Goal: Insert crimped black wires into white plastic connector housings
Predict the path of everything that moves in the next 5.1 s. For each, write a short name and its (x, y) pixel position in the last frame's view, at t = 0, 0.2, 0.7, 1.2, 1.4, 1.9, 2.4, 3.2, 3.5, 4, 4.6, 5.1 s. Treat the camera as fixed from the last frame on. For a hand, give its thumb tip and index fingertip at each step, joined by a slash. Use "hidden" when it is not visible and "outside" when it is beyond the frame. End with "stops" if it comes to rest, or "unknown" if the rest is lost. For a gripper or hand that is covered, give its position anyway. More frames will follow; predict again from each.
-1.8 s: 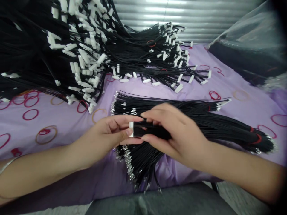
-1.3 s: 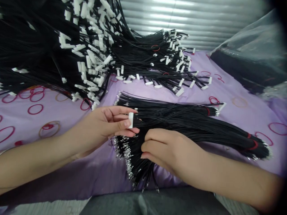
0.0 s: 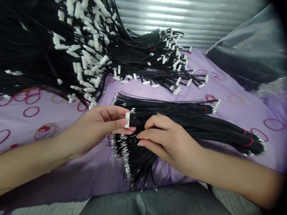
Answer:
white connector housing with black wires: (128, 120) (128, 119) (130, 131) stops
small bunch of crimped black wires: hidden (139, 139) (146, 141) (146, 133) (145, 131) (145, 130) (145, 130) (145, 134) (145, 132) (144, 136) (145, 133) (143, 134)
left hand: (134, 124)/(132, 117) (134, 122)/(132, 115) (138, 136)/(136, 125) (142, 133)/(137, 124) (140, 133)/(136, 125) (141, 132)/(136, 124) (140, 132)/(137, 124) (140, 131)/(137, 123) (140, 132)/(137, 123) (141, 136)/(137, 124) (140, 138)/(137, 125) (140, 140)/(137, 126)
right hand: (138, 144)/(137, 140) (140, 141)/(139, 145) (144, 143)/(142, 146) (148, 133)/(149, 138) (147, 130)/(148, 136) (147, 129)/(148, 136) (147, 130)/(149, 138) (147, 132)/(150, 140) (147, 132)/(150, 140) (147, 134)/(149, 142) (146, 132)/(149, 140) (142, 134)/(146, 141)

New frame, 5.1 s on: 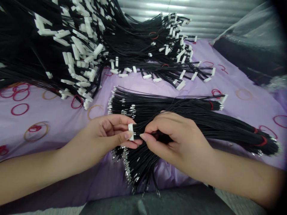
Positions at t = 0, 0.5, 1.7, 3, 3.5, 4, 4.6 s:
small bunch of crimped black wires: (144, 134) (145, 133) (142, 133) (145, 128) (142, 131) hidden hidden
left hand: (141, 141)/(138, 126) (141, 139)/(138, 125) (140, 136)/(140, 130) (141, 134)/(137, 123) (143, 134)/(138, 123) (137, 131)/(135, 119) (141, 133)/(136, 119)
right hand: (143, 134)/(148, 142) (145, 134)/(148, 141) (143, 132)/(144, 141) (147, 127)/(149, 132) (142, 133)/(146, 137) (148, 154)/(132, 154) (148, 150)/(144, 155)

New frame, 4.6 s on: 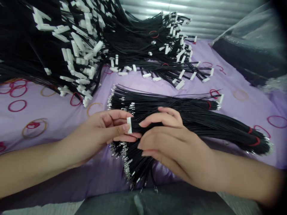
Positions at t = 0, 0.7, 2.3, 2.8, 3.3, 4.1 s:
white connector housing with black wires: (130, 125) (129, 125) (173, 55) outside outside outside
left hand: (140, 130)/(135, 117) (142, 127)/(136, 119) (218, 130)/(211, 96) (184, 133)/(186, 110) (256, 131)/(243, 80) outside/(267, 84)
right hand: (146, 147)/(142, 152) (146, 125)/(146, 131) outside outside outside unknown

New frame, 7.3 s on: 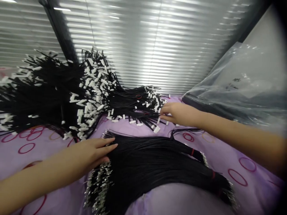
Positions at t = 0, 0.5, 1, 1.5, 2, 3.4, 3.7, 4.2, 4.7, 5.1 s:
white connector housing with black wires: hidden (157, 100) (129, 108) (93, 119) (120, 140) (112, 141) (120, 155) (119, 159) (120, 159) (121, 160)
small bunch of crimped black wires: hidden hidden hidden hidden hidden (134, 172) (132, 170) (135, 158) (136, 157) (134, 159)
left hand: (109, 155)/(119, 147) (109, 121)/(114, 122) (125, 128)/(127, 133) (113, 117)/(123, 121) (124, 135)/(126, 133) (116, 148)/(122, 138) (128, 160)/(127, 153) (126, 160)/(128, 157) (128, 161)/(130, 157) (127, 164)/(130, 159)
right hand: (160, 119)/(162, 119) (155, 103)/(156, 102) unknown

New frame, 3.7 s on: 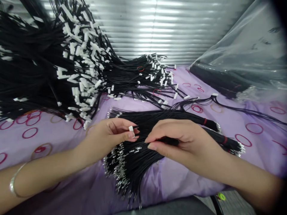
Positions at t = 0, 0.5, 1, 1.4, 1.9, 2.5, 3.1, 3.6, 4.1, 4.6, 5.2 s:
white connector housing with black wires: (132, 131) (131, 135) (132, 135) (133, 136) (133, 136) (133, 135) (133, 137) (134, 138) (134, 138) (134, 138) (132, 132)
small bunch of crimped black wires: (150, 144) (148, 132) (148, 131) (146, 133) (144, 134) (147, 141) (145, 136) (145, 136) (145, 135) (143, 137) hidden
left hand: (141, 135)/(139, 128) (139, 135)/(141, 132) (141, 136)/(143, 132) (141, 139)/(144, 134) (140, 139)/(143, 134) (140, 137)/(140, 131) (140, 140)/(142, 134) (139, 139)/(144, 135) (139, 141)/(144, 136) (139, 140)/(142, 136) (138, 132)/(139, 128)
right hand: (149, 145)/(147, 148) (148, 133)/(152, 141) (149, 133)/(150, 138) (147, 133)/(147, 138) (145, 134)/(144, 140) (149, 139)/(151, 147) (145, 137)/(147, 144) (147, 136)/(147, 142) (146, 135)/(147, 141) (144, 138)/(143, 144) (139, 162)/(141, 165)

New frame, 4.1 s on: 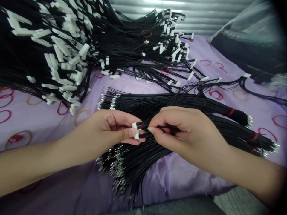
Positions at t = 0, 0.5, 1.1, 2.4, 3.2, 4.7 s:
white connector housing with black wires: (135, 131) (136, 131) (133, 122) (133, 128) stops
left hand: (143, 135)/(151, 130) (142, 133)/(149, 129) (142, 124)/(144, 118) (141, 130)/(148, 125) (140, 131)/(147, 124) (142, 130)/(149, 128)
right hand: (153, 127)/(153, 135) (149, 131)/(148, 139) (142, 161)/(144, 162) (160, 133)/(161, 142) stops

